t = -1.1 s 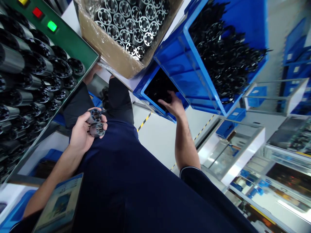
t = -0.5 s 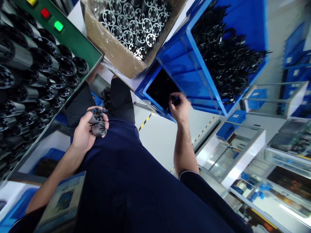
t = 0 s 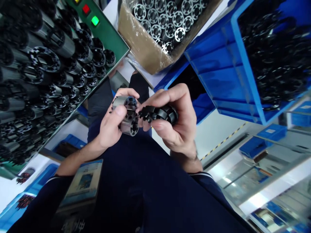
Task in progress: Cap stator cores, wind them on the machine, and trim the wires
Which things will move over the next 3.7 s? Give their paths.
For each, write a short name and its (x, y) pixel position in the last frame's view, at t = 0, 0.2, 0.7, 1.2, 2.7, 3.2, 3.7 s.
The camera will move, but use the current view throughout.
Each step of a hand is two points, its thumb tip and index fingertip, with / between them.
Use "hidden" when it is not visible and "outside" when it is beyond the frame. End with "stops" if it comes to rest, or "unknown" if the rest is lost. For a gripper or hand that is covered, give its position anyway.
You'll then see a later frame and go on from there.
steel stator core: (125, 106) (116, 109) (121, 109) (125, 111) (108, 98) (103, 92) (96, 97)
steel stator core: (129, 124) (128, 126) (124, 129) (126, 131) (117, 119) (115, 114) (108, 117)
black plastic end cap: (148, 115) (131, 116) (137, 113) (135, 114) (113, 97) (109, 92) (105, 95)
black plastic end cap: (168, 115) (151, 116) (158, 115) (157, 115) hidden (136, 113) (121, 113)
left hand: (133, 109)/(136, 97) (140, 123)/(127, 100) (105, 102)/(133, 98) (111, 98)/(135, 98) (102, 87)/(121, 93) (94, 74)/(118, 83) (64, 70)/(109, 84)
right hand: (140, 125)/(142, 106) (133, 126)/(136, 114) (136, 113)/(133, 103) (136, 111)/(133, 108) unknown

